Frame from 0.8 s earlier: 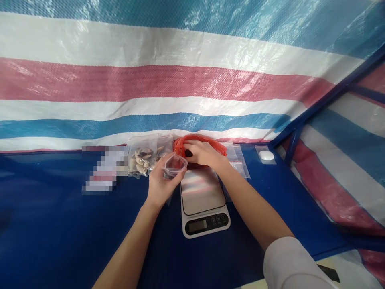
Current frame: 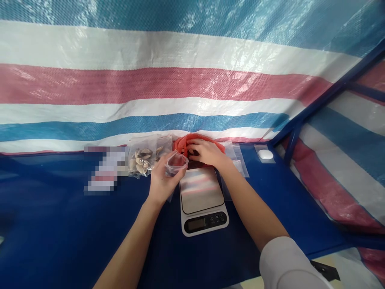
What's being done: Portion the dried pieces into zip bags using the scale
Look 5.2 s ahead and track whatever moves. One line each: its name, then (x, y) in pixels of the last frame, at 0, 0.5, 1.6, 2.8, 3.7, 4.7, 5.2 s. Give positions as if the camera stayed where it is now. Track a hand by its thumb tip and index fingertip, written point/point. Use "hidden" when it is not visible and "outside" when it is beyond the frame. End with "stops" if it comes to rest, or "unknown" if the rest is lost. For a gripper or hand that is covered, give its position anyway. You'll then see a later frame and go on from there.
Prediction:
left hand: (185, 165)/(179, 152) (187, 164)/(181, 152) (183, 165)/(176, 153) (185, 167)/(180, 155) (191, 172)/(187, 157) (188, 169)/(184, 158) (189, 169)/(185, 160)
right hand: (190, 157)/(185, 151) (191, 156)/(187, 154) (188, 164)/(185, 162) (195, 156)/(192, 160) unknown

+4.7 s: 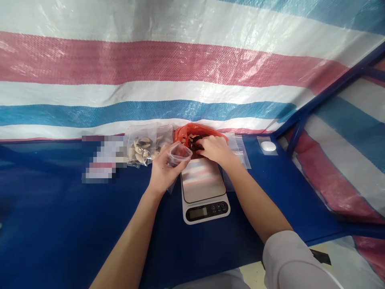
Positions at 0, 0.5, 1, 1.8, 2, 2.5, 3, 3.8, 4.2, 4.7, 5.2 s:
clear zip bag: (178, 159) (179, 158) (179, 159) (179, 159) (180, 159) (187, 159) (183, 162) (180, 162) (177, 158) (176, 159) (174, 159)
dried brown pieces: hidden hidden hidden (196, 145) (196, 143) (191, 150) (185, 157) hidden hidden hidden hidden
left hand: (189, 158)/(185, 147) (190, 158)/(186, 149) (189, 159)/(183, 144) (190, 159)/(185, 146) (190, 159)/(186, 146) (196, 161)/(192, 145) (195, 162)/(192, 149) (193, 162)/(190, 148) (189, 158)/(185, 146) (188, 158)/(185, 149) (186, 158)/(184, 150)
right hand: (199, 150)/(198, 146) (201, 147)/(196, 144) (200, 147)/(196, 145) (199, 149)/(195, 146) (200, 145)/(195, 144) (198, 149)/(190, 152) (193, 155)/(182, 159) (190, 155)/(180, 160) (210, 140)/(203, 141) (205, 144)/(198, 142) (200, 144)/(194, 139)

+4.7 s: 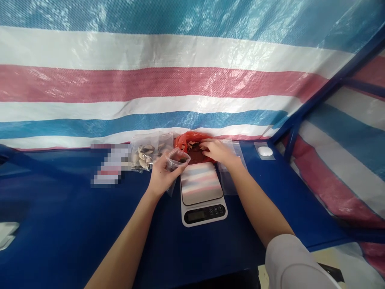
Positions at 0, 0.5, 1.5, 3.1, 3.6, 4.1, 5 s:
clear zip bag: (176, 164) (174, 164) (174, 164) (177, 170) (176, 170) (176, 172) (173, 179)
left hand: (187, 163)/(185, 155) (185, 163)/(183, 156) (185, 162)/(182, 157) (190, 169)/(186, 160) (189, 168)/(185, 156) (190, 169)/(186, 157) (173, 161)/(179, 160)
right hand: (204, 150)/(197, 149) (200, 150)/(194, 146) (196, 148)/(196, 150) unknown

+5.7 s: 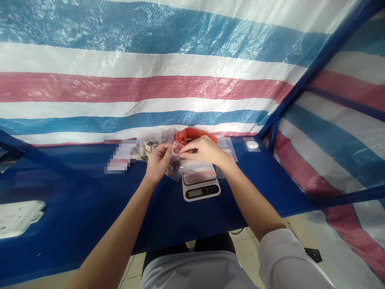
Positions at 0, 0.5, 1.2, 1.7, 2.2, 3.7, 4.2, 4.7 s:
clear zip bag: (174, 163) (178, 161) (176, 151) (175, 153) (175, 153) (177, 158) (178, 158) (191, 159)
left hand: (174, 145)/(174, 147) (185, 157)/(176, 140) (183, 148)/(180, 140) (181, 148)/(176, 139) (182, 149)/(180, 142) (186, 154)/(183, 142) (187, 153)/(183, 140) (190, 164)/(189, 150)
right hand: (181, 155)/(178, 157) (185, 150)/(183, 150) (200, 141)/(197, 140) (195, 144)/(193, 140) (194, 143)/(191, 141) (181, 149)/(176, 153) (179, 150)/(178, 153) (202, 153)/(200, 153)

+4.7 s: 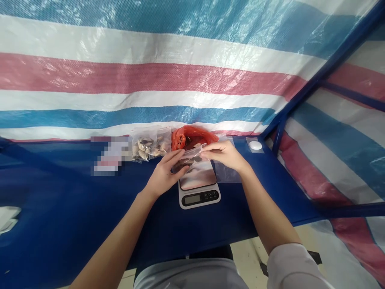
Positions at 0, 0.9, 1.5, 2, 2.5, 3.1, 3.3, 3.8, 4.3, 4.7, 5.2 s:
clear zip bag: (189, 160) (197, 164) (197, 164) (197, 164) (197, 164) (200, 167) (201, 167) (200, 167) (197, 164) stops
left hand: (188, 167)/(187, 150) (173, 170)/(173, 157) (170, 178)/(168, 164) (171, 178)/(168, 163) (171, 178)/(167, 163) (192, 174)/(193, 162) (191, 174)/(193, 164) (198, 163)/(199, 155) (200, 144)/(201, 143) (197, 147)/(195, 148) (188, 144)/(187, 148)
right hand: (201, 156)/(199, 155) (224, 159)/(220, 155) (221, 170)/(218, 160) (221, 171)/(218, 160) (223, 169)/(219, 159) (215, 165)/(214, 161) (215, 167)/(214, 164) (215, 163)/(213, 160) (210, 148)/(205, 145) (207, 145)/(205, 139) (205, 142)/(205, 143)

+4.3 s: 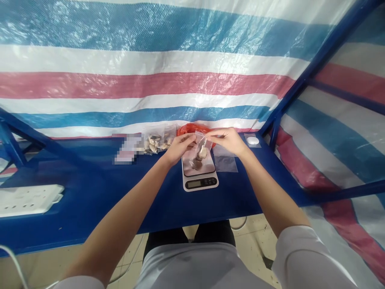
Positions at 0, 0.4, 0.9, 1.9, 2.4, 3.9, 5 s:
clear zip bag: (197, 154) (197, 155) (196, 155) (196, 158) (197, 159) (197, 162) (197, 164)
left hand: (198, 136)/(200, 137) (196, 138)/(195, 141) (189, 137)/(189, 141) (186, 141)/(185, 144) (185, 143)/(185, 145) (189, 145)/(189, 147) (192, 147)/(192, 149)
right hand: (206, 139)/(203, 137) (205, 137)/(203, 133) (203, 136)/(204, 138) (202, 141)/(202, 143) (202, 140)/(202, 143) (198, 144)/(199, 147) (197, 146)/(197, 148)

